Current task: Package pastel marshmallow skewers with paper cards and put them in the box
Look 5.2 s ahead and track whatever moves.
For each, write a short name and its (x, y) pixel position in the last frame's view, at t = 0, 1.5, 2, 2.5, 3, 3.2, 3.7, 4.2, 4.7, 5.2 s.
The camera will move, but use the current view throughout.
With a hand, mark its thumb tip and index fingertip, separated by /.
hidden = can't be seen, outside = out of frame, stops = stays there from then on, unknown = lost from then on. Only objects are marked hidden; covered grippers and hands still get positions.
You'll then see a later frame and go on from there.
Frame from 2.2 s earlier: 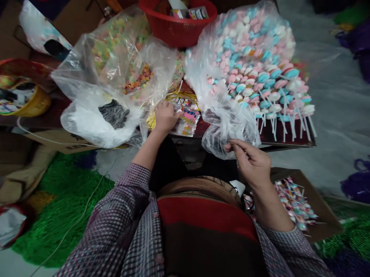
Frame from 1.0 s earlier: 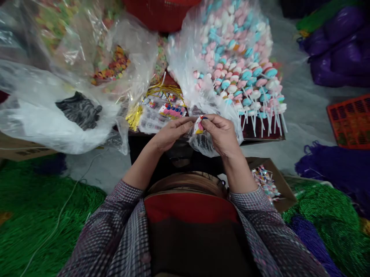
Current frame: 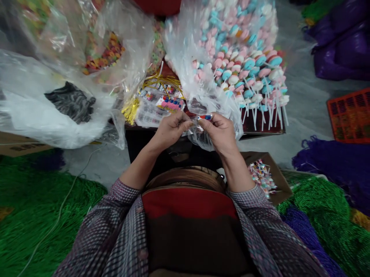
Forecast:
clear printed candy wrapper: (195, 123) (167, 111) (176, 112) (177, 109) (196, 112) (193, 114) (183, 121) (170, 116) (185, 123) (189, 129)
pastel marshmallow skewer: hidden hidden hidden hidden (209, 64) (184, 90) (178, 100) (214, 119) (245, 63) (200, 89)
left hand: (196, 121)/(186, 127) (171, 105)/(170, 118) (174, 111)/(175, 120) (174, 110)/(175, 117) (184, 101)/(193, 96) (178, 101)/(189, 101) (168, 106)/(177, 111) (153, 109)/(163, 116) (176, 119)/(176, 124) (184, 123)/(180, 121)
right hand: (197, 118)/(198, 123) (214, 53)/(214, 80) (221, 29)/(217, 27) outside (265, 41)/(262, 48) (227, 94)/(229, 95) (202, 121)/(197, 117) (233, 138)/(229, 132) (219, 115)/(216, 114) (202, 123)/(198, 127)

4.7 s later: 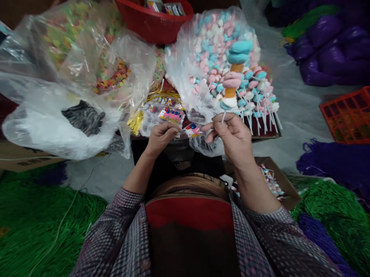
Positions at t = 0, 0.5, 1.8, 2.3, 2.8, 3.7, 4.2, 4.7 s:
clear printed candy wrapper: (186, 132) (190, 137) (170, 127) (178, 132) (187, 137) (174, 117) (167, 115) (172, 118)
pastel marshmallow skewer: (232, 80) (198, 102) (202, 136) (209, 139) (198, 139) (181, 125) (176, 123) (174, 119)
left hand: (178, 128)/(178, 132) (185, 132)/(181, 130) (161, 110)/(165, 124) (168, 119)/(169, 125) (177, 125)/(175, 131) (177, 108)/(180, 113) (166, 102)/(178, 103) (165, 106)/(176, 103)
right hand: (216, 122)/(213, 122) (201, 130)/(198, 134) (220, 151)/(214, 152) (229, 147)/(227, 144) (220, 148)/(217, 147) (196, 144)/(193, 144) (191, 140)/(188, 143) (189, 140)/(186, 147)

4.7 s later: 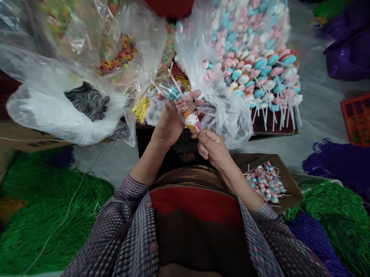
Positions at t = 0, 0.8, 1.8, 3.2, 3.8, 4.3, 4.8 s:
clear printed candy wrapper: (182, 105) (185, 98) (181, 98) (206, 118) (204, 113) stops
pastel marshmallow skewer: (184, 108) (185, 98) (181, 98) (207, 118) (204, 113) stops
left hand: (176, 91)/(187, 89) (201, 122)/(198, 128) (199, 110)/(201, 109) (204, 130)/(198, 130) (198, 127)/(194, 130) (199, 126)/(195, 134) (198, 122)/(194, 130)
right hand: (198, 131)/(193, 138) (200, 131)/(195, 138) (194, 131)/(190, 140) (210, 106)/(211, 94) (206, 106)/(209, 90) (205, 104)/(209, 92) (204, 107)/(205, 97)

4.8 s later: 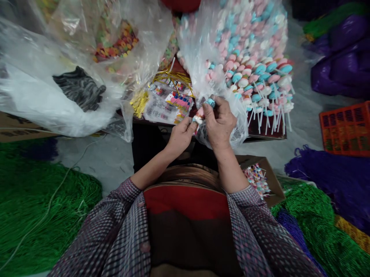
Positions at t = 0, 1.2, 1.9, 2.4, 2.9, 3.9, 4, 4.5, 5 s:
clear printed candy wrapper: (203, 112) (205, 120) (195, 95) (183, 113) (181, 110) (191, 100) (194, 98) (184, 102) (184, 101)
pastel marshmallow skewer: (203, 112) (204, 120) (194, 97) (184, 115) (181, 111) (192, 100) (194, 98) (184, 102) (184, 101)
left hand: (198, 120)/(193, 128) (198, 130)/(191, 133) (198, 113)/(192, 119) (186, 103)/(190, 98) (188, 97)/(191, 90) (201, 127)/(199, 127) (200, 125)/(197, 129) (199, 123)/(193, 131) (197, 127)/(190, 137)
right hand: (206, 105)/(207, 96) (221, 98)/(219, 89) (186, 126)/(187, 129) (194, 136)/(191, 139) (191, 141)/(191, 141) (201, 134)/(196, 132) stops

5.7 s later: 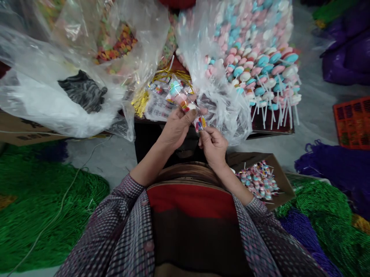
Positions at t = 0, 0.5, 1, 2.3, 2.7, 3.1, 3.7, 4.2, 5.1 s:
clear printed candy wrapper: (182, 99) (182, 100) (200, 121) (194, 126) (196, 121) (197, 121) (196, 119) (201, 120) (202, 122)
pastel marshmallow skewer: (182, 99) (182, 101) (200, 121) (194, 126) (196, 121) (196, 122) (195, 120) (201, 120) (202, 122)
left hand: (195, 104)/(199, 103) (200, 110)/(205, 117) (201, 125)/(195, 132) (192, 126)/(194, 127) (192, 124)/(191, 127) (195, 125)/(192, 129) (198, 124)/(193, 131) (200, 127)/(196, 133) (202, 128)/(199, 135)
right hand: (201, 130)/(198, 130) (198, 129)/(196, 134) (210, 124)/(207, 106) (195, 125)/(197, 111) (209, 117)/(203, 107) (209, 116)/(204, 115) (207, 114)/(205, 99) (198, 119)/(197, 111) (200, 123)/(197, 115)

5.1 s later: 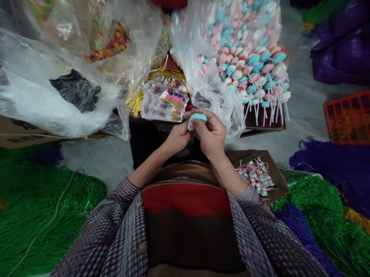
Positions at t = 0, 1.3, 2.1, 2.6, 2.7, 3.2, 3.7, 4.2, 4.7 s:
clear printed candy wrapper: (196, 120) (170, 92) (171, 92) (187, 109) (188, 109) (195, 108) (196, 110) (198, 110) (200, 110)
pastel marshmallow skewer: (196, 120) (170, 93) (171, 94) (186, 109) (188, 109) (195, 109) (196, 110) (198, 110) (200, 110)
right hand: (193, 120)/(191, 112) (188, 124)/(185, 128) (180, 128)/(178, 129) (185, 106)/(178, 100) (186, 106)/(181, 98) (191, 106)/(190, 97) (196, 107)/(194, 98) (198, 106)/(196, 96) (200, 110)/(196, 103)

